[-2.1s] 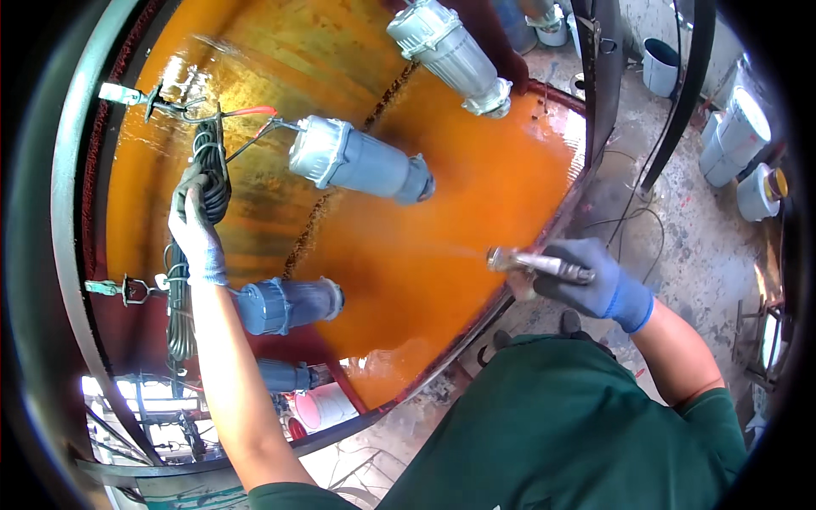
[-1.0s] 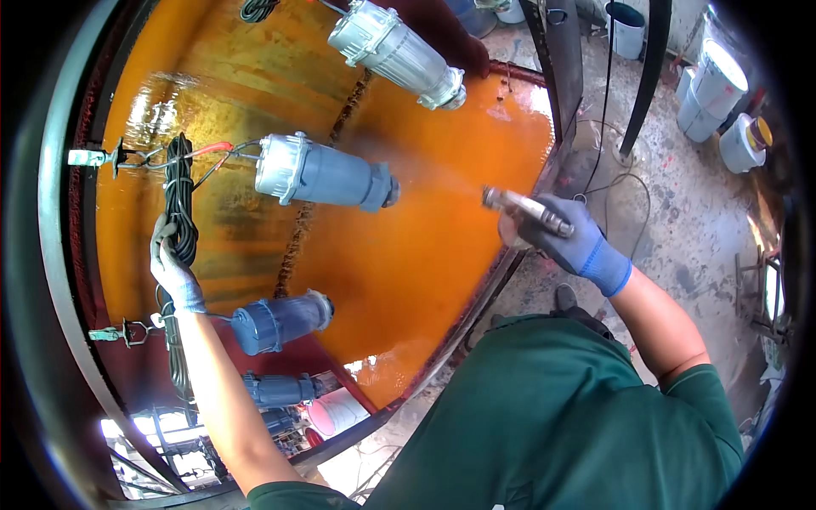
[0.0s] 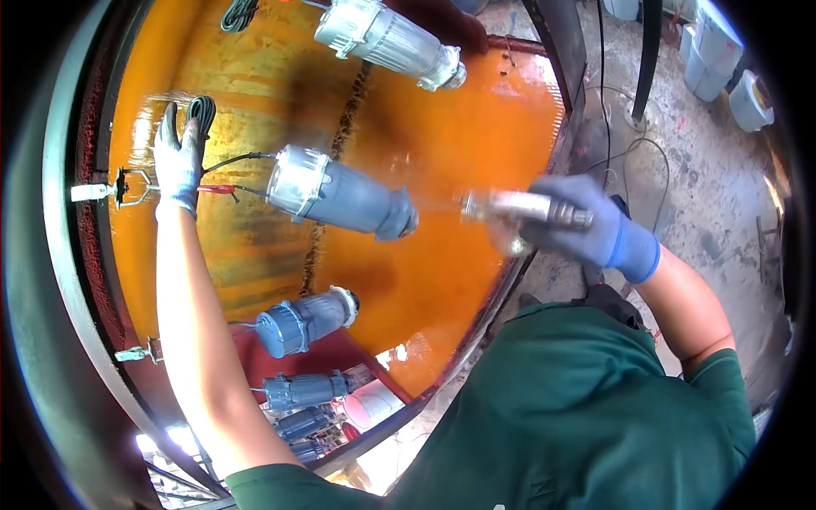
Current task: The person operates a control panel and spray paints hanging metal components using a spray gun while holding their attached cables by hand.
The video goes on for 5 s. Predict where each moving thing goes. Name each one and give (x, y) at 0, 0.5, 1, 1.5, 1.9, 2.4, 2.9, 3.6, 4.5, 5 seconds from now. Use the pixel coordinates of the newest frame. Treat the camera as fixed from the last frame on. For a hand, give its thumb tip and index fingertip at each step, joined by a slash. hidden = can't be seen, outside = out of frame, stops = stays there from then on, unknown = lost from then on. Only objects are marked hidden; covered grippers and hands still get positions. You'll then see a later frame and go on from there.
metal spray gun: (515, 209) (520, 202) (507, 244) (516, 251) (510, 245) (515, 245) (513, 206) (498, 241) (512, 259) (519, 222)
blue-grey metal pump: (339, 195) (329, 191) (333, 195) (334, 199) (327, 198) (330, 195) (328, 192) (322, 188) (322, 183) (331, 179)
coiled black cable: (198, 127) (198, 113) (199, 110) (202, 110) (200, 108) (198, 119) (194, 154) (194, 171) (186, 194) (182, 195)
left hand: (192, 119)/(173, 104) (198, 125)/(198, 123) (199, 131)/(197, 126) (199, 133)/(199, 128) (195, 138)/(198, 127) (193, 160)/(191, 147) (156, 182)/(156, 159) (168, 235)/(167, 216) (174, 278)/(171, 269) (154, 215)/(140, 199)
right hand: (527, 231)/(526, 215) (516, 237)/(519, 227) (514, 263)/(513, 245) (523, 264)/(525, 248) (516, 264)/(523, 252) (522, 246)/(524, 238) (510, 245)/(510, 226) (505, 250)/(507, 235) (527, 258)/(526, 238) (540, 236)/(541, 217)

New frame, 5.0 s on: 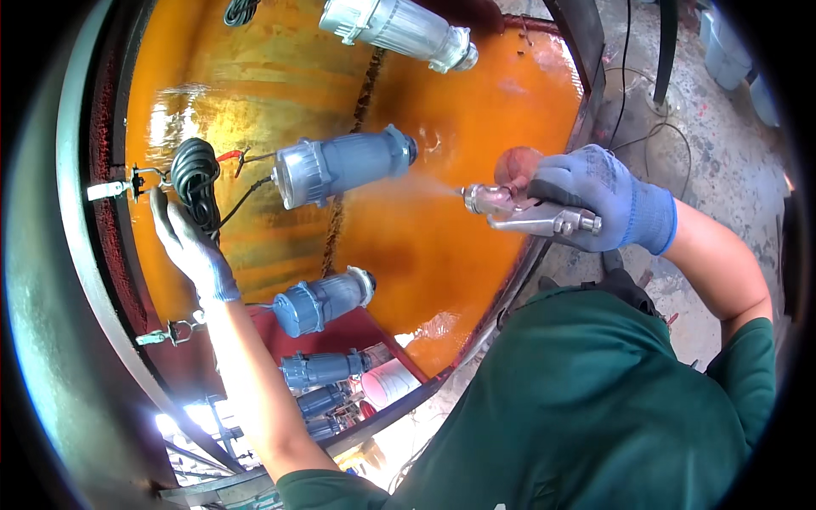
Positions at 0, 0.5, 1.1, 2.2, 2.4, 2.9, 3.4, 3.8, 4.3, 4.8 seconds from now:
metal spray gun: (523, 210) (540, 217) (525, 175) (511, 198) (510, 105) (493, 55) (381, 104) (402, 81) (459, 61) (452, 118)
blue-grey metal pump: (342, 164) (346, 170) (343, 160) (344, 165) (348, 164) (342, 167) (333, 172) (302, 199) (334, 184) (325, 192)
coiled black cable: (196, 186) (197, 202) (202, 205) (204, 190) (206, 180) (208, 169) (202, 179) (182, 168) (220, 88) (228, 90)
left hand: (170, 206)/(156, 191) (170, 204)/(172, 182) (179, 207)/(181, 185) (195, 240)/(194, 230) (199, 233)/(196, 225) (199, 225)/(197, 219) (210, 232)/(197, 221) (181, 185)/(166, 174) (210, 74)/(206, 66) (217, 102)/(202, 70)
right hand: (544, 226)/(546, 205) (555, 222)/(552, 200) (526, 204)/(530, 189) (529, 198)/(523, 174) (536, 160)/(534, 143) (525, 102)/(512, 73) (403, 162)/(398, 128) (426, 125)/(411, 96) (485, 113)/(469, 81) (466, 142)/(447, 115)

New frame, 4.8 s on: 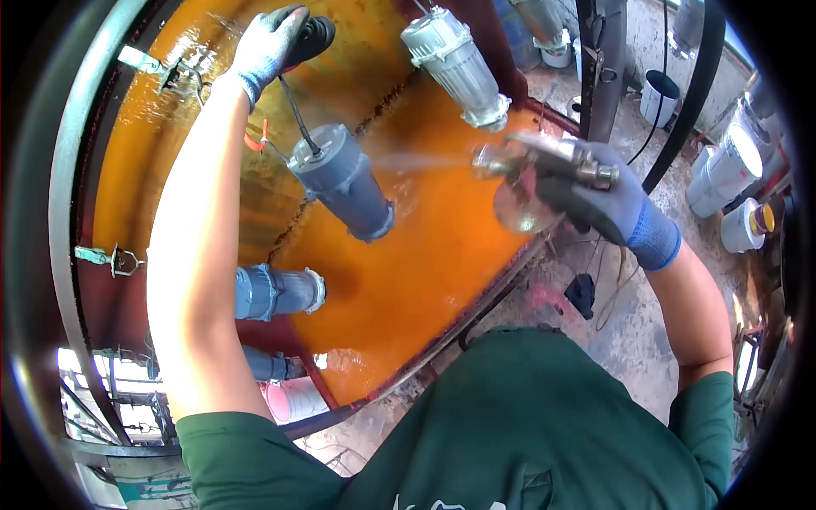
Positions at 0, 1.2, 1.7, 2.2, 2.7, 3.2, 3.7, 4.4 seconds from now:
metal spray gun: (535, 163) (519, 170) (495, 120) (512, 187) (514, 122) (435, 137) (354, 93) (469, 121)
blue-grey metal pump: (340, 180) (323, 171) (307, 176) (333, 165) (342, 167) (285, 195) (250, 211) (282, 183)
coiled black cable: (307, 40) (246, 102) (227, 126) (236, 124) (245, 117) (215, 141) (206, 148) (216, 134)
left hand: (289, 44)/(301, 6) (222, 159)/(224, 140) (194, 194)/(194, 182) (186, 184)/(190, 176) (186, 185)/(188, 176) (196, 195)/(196, 178) (208, 187)/(208, 169) (175, 175)/(154, 159)
right hand: (543, 184)/(528, 160) (544, 192)/(521, 142) (523, 148)/(509, 95) (529, 209)/(524, 183) (516, 165)/(507, 142) (453, 164)/(440, 121) (373, 146)/(391, 125) (474, 145)/(472, 114)

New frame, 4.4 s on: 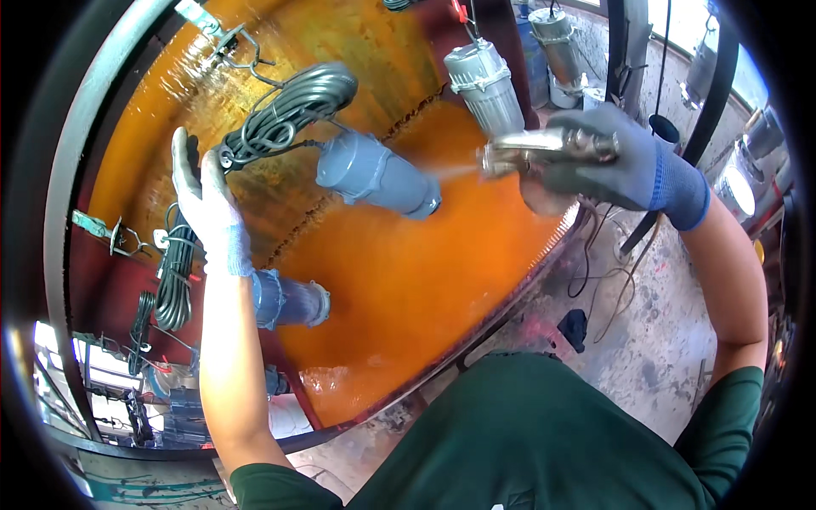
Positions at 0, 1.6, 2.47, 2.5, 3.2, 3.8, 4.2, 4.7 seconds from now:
metal spray gun: (543, 150) (523, 49) (518, 135) (526, 137) (513, 127) (538, 153) (544, 206) (466, 173)
coiled black cable: (288, 112) (279, 84) (294, 68) (299, 65) (339, 65) (339, 65) (339, 65) (316, 99)
left hand: (208, 156)/(185, 133) (231, 125)/(228, 120) (234, 117)/(233, 110) (233, 115)/(230, 108) (393, 354)/(400, 353) (401, 387)/(403, 385) (271, 189)/(262, 165) (257, 163)/(249, 143)
right hand: (549, 172)/(542, 145) (531, 71)/(533, 71) (532, 163)/(529, 138) (541, 159)/(540, 137) (523, 135)/(526, 116) (550, 155)/(549, 138) (558, 218)/(556, 190) (478, 195)/(490, 161)

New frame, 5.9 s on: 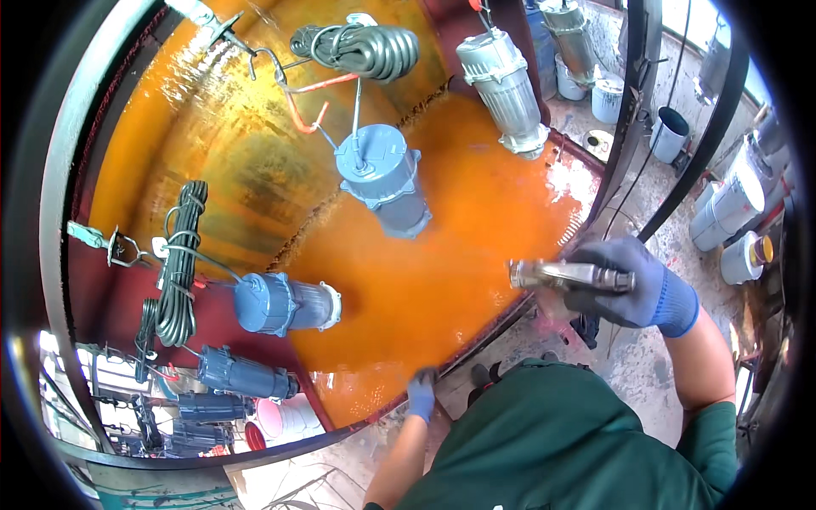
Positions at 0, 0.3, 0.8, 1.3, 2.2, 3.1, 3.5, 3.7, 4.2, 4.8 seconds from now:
metal spray gun: (564, 277) (589, 235) (558, 271) (572, 253) (530, 310) (542, 321) (553, 289) (555, 261) (555, 235) (607, 237)
blue-grey metal pump: (384, 180) (384, 180) (384, 180) (384, 180) (384, 180) (384, 180) (385, 186) (376, 187) (365, 183) (377, 183)
coiled black cable: (357, 50) (357, 50) (357, 50) (357, 50) (357, 50) (357, 50) (343, 60) (321, 76) (271, 103) (255, 105)
left hand: (430, 373)/(433, 373) (437, 431)/(438, 432) (446, 407)/(446, 405) (438, 433)/(434, 425) (409, 437)/(411, 437) (353, 237)/(307, 188) (334, 113)/(323, 64) (263, 168)/(244, 133) (187, 201)/(185, 200) (190, 193)/(188, 203)
right hand: (575, 302)/(575, 277) (591, 265)/(591, 231) (565, 288)/(568, 269) (566, 265)/(563, 254) (517, 325)/(523, 310) (537, 337)/(544, 326) (551, 305)/(555, 296) (552, 275)/(556, 264) (555, 250)/(559, 245) (609, 258)/(607, 247)

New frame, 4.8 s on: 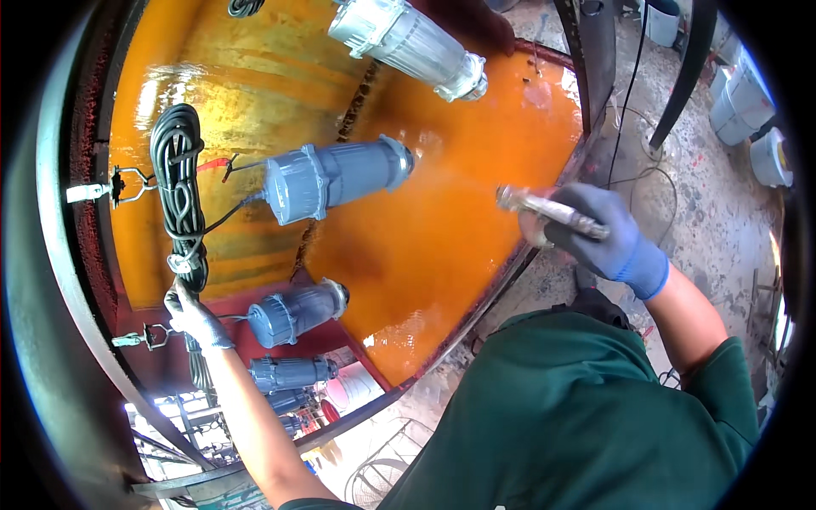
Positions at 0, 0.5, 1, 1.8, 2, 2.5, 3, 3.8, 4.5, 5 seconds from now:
metal spray gun: (546, 213) (529, 265) (449, 140) (494, 85) (536, 189) (531, 225) (551, 148) (450, 38) (574, 246) hidden
blue-grey metal pump: (335, 177) (324, 187) (310, 192) (327, 179) (327, 180) (338, 186) (326, 193) stops
coiled black cable: (181, 200) (191, 205) (170, 233) (170, 235) (175, 217) (184, 186) (198, 142) stops
left hand: (177, 282)/(182, 283) (177, 284)/(175, 277) (151, 268)/(144, 244) (170, 280)/(170, 267) (174, 266)/(169, 258) (180, 251)/(172, 240) (273, 291)/(279, 286) (491, 412)/(495, 412) (417, 457)/(414, 460) (316, 486)/(312, 489)
right hand: (550, 243)/(548, 226) (551, 278)/(543, 257) (473, 175)/(467, 142) (515, 136)/(496, 91) (551, 205)/(551, 188) (542, 253)/(540, 236) (562, 171)/(564, 150) (482, 56)/(467, 36) (568, 252)/(568, 247) (516, 287)/(517, 281)

